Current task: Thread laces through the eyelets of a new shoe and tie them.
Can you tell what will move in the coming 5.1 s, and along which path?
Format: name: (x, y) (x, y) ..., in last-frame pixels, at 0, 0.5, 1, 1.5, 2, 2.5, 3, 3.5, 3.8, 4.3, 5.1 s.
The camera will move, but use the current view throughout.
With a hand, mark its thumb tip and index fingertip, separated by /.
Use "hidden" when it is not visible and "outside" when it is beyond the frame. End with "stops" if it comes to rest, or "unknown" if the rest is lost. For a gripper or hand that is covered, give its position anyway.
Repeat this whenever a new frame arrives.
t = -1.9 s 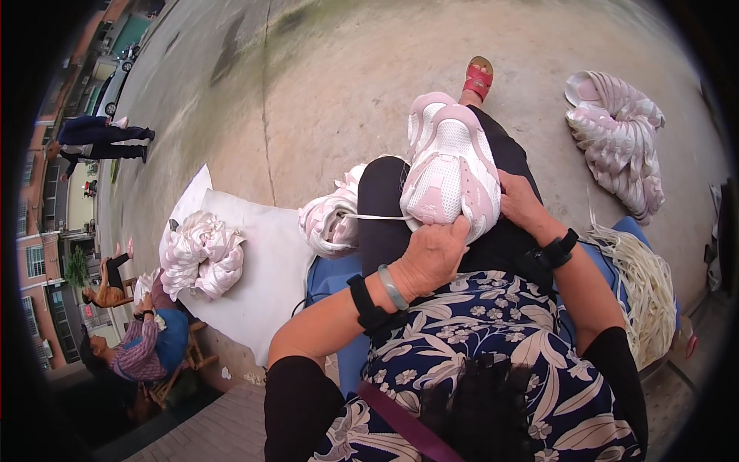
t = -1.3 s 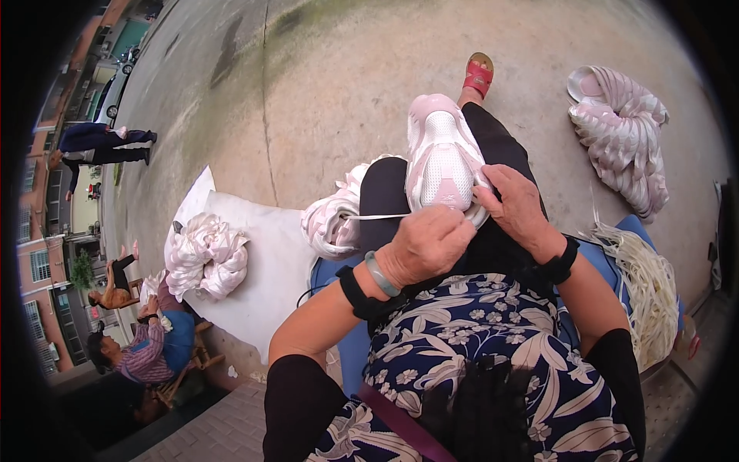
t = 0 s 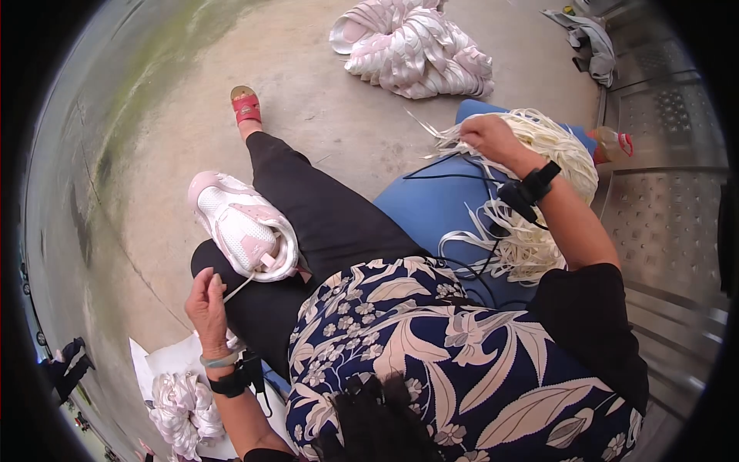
white shoelace: hidden hidden hidden hidden (614, 172) (508, 187) (392, 209) (247, 208) (188, 251) (196, 319) (193, 303)
small bundle of cream shoelaces: (517, 240) (517, 240) (519, 242) (519, 241) (560, 247) (560, 247) (499, 239) (481, 230) (439, 205) (418, 182) (423, 162)
left hand: (215, 278)/(212, 269) (214, 280)/(216, 277) (215, 273)/(217, 274) (217, 275)/(219, 275) (217, 275)/(218, 275) (434, 254)/(415, 150) (375, 213)/(380, 217) (60, 265)/(66, 262) (72, 379)/(77, 378) (112, 410)/(121, 408) (122, 350)/(136, 351)
right hand: (464, 135)/(466, 137) (518, 132)/(501, 140) (526, 217)/(525, 218) (533, 225)/(536, 229) (662, 144)/(650, 136) (444, 243)/(453, 235) (496, 223)/(500, 212) (468, 202)/(462, 189) (411, 143)/(400, 128) (378, 106)/(369, 97) outside

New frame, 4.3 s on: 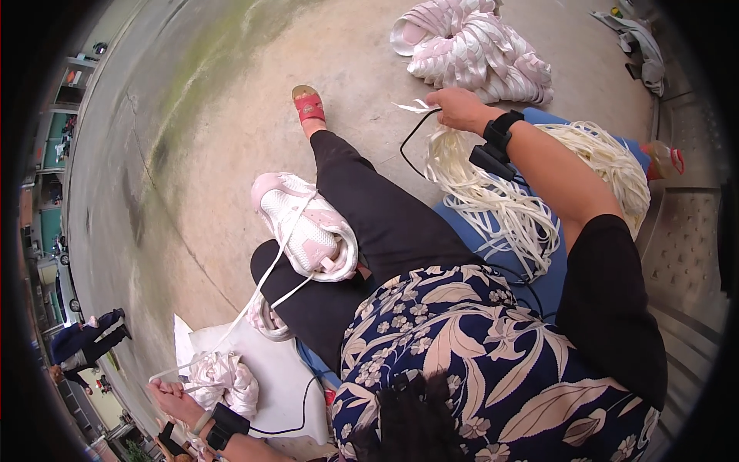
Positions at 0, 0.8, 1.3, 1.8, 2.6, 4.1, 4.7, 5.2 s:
white shoelace: (248, 306) (248, 292) (277, 262) (317, 263) (310, 265) (263, 292) (317, 224) (337, 207)
small bundle of cream shoelaces: (479, 191) (488, 175) (489, 195) (482, 196) (459, 183) hidden hidden hidden
left hand: (146, 382)/(156, 381) (170, 329)/(184, 331) (371, 226)/(358, 215) (456, 171)/(445, 169) (434, 170)/(430, 152) (324, 267)/(319, 264) (290, 281)/(284, 270) (297, 291)/(286, 281)
right hand: (443, 113)/(433, 103) outside outside unknown

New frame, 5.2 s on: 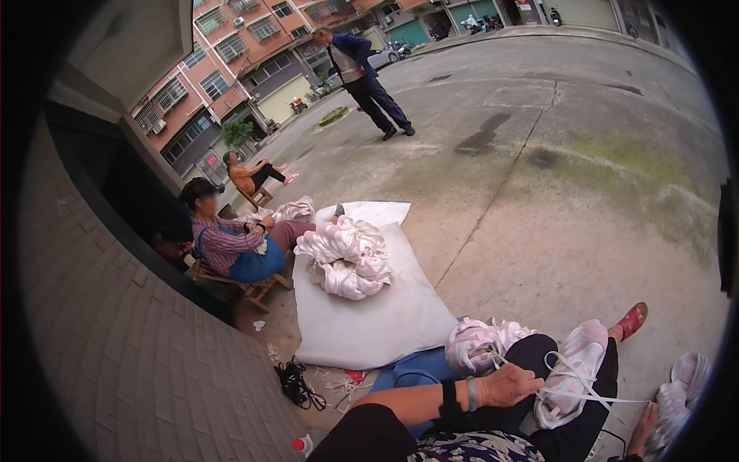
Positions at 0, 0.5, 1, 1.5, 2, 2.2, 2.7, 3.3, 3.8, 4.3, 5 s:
white shoelace: (583, 396) (591, 393) (575, 369) (574, 372) (575, 371) (576, 373) (574, 371) (577, 367) stops
left hand: (529, 390)/(538, 381) (526, 385)/(524, 381) (553, 398)/(551, 391) (546, 406)/(540, 400) (545, 400)/(542, 394) (554, 388)/(550, 382) (554, 366)/(554, 361) (554, 358)/(554, 356) (554, 356)/(552, 354) (525, 376)/(515, 362) (519, 372)/(506, 361)
right hand: (652, 399)/(649, 404) (673, 410)/(674, 412) (553, 401)/(560, 387) (558, 406)/(556, 406) (556, 401)/(553, 401) (581, 389)/(579, 391) (609, 378)/(607, 381) (608, 377)/(606, 378) (608, 377)/(605, 380) (608, 375)/(606, 379) (600, 370)/(598, 372)

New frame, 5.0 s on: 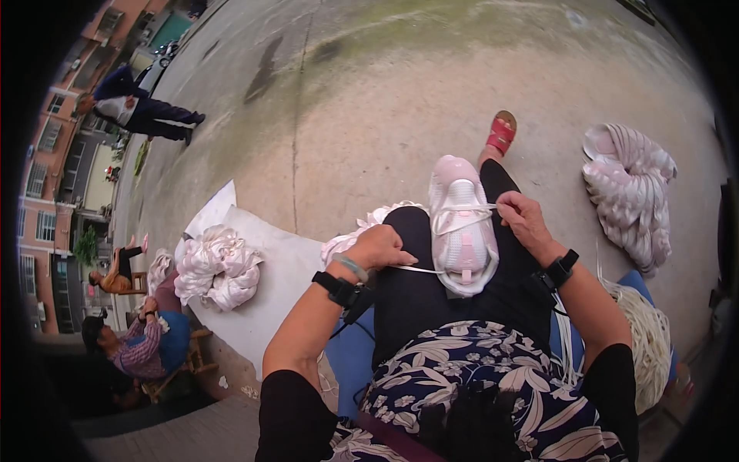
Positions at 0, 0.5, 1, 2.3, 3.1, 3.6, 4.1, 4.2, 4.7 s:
white shoelace: (468, 213) (471, 218) (508, 203) (470, 215) (470, 217) (470, 217) (478, 218) stops
left hand: (412, 260)/(390, 258) (437, 236)/(445, 216) (443, 229)/(442, 216) (462, 224)/(453, 217) (466, 221)/(459, 215) (467, 220)/(460, 215) (469, 222)/(464, 216) (471, 224)/(465, 214) (461, 218)/(461, 214)
right hand: (501, 206)/(499, 209) (495, 214)/(496, 211) (541, 208)/(544, 207) (486, 213)/(486, 211) (483, 218)/(484, 218) (481, 217)/(483, 217) (485, 221)/(487, 220) (488, 222)/(489, 219) (491, 213)/(494, 215)

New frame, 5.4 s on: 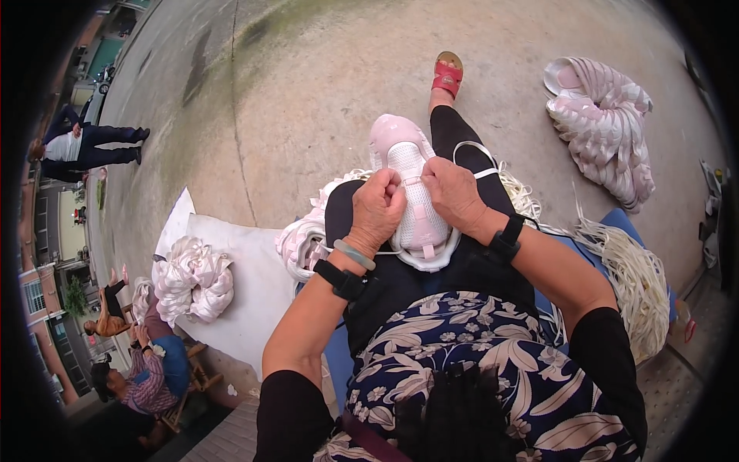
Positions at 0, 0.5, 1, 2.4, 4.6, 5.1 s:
white shoelace: (412, 180) (414, 174) (419, 164) (409, 173) (370, 227) (378, 209)
right hand: (425, 176)/(427, 176) (420, 173)/(424, 173) (426, 167)/(431, 165) (487, 178)/(484, 159) unknown

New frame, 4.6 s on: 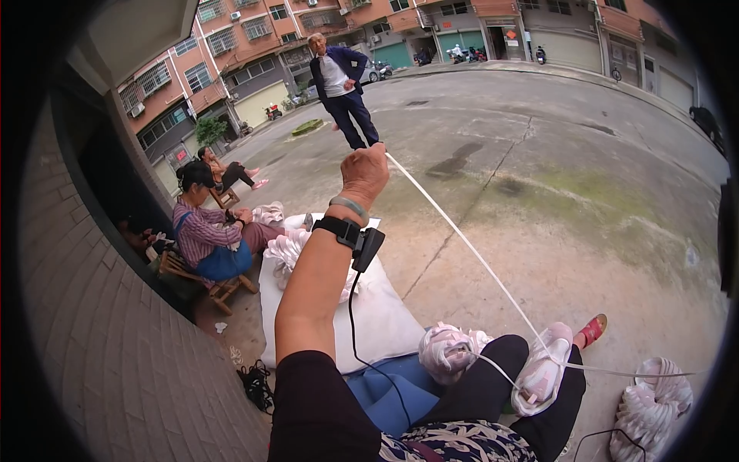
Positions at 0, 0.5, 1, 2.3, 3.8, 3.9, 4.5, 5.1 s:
left hand: (379, 155)/(377, 157) (368, 169)/(366, 171) (419, 274)/(417, 273) (537, 361)/(531, 366) (536, 350)/(532, 356) (536, 350)/(531, 356) (536, 355)/(531, 356) (542, 362)/(542, 348)

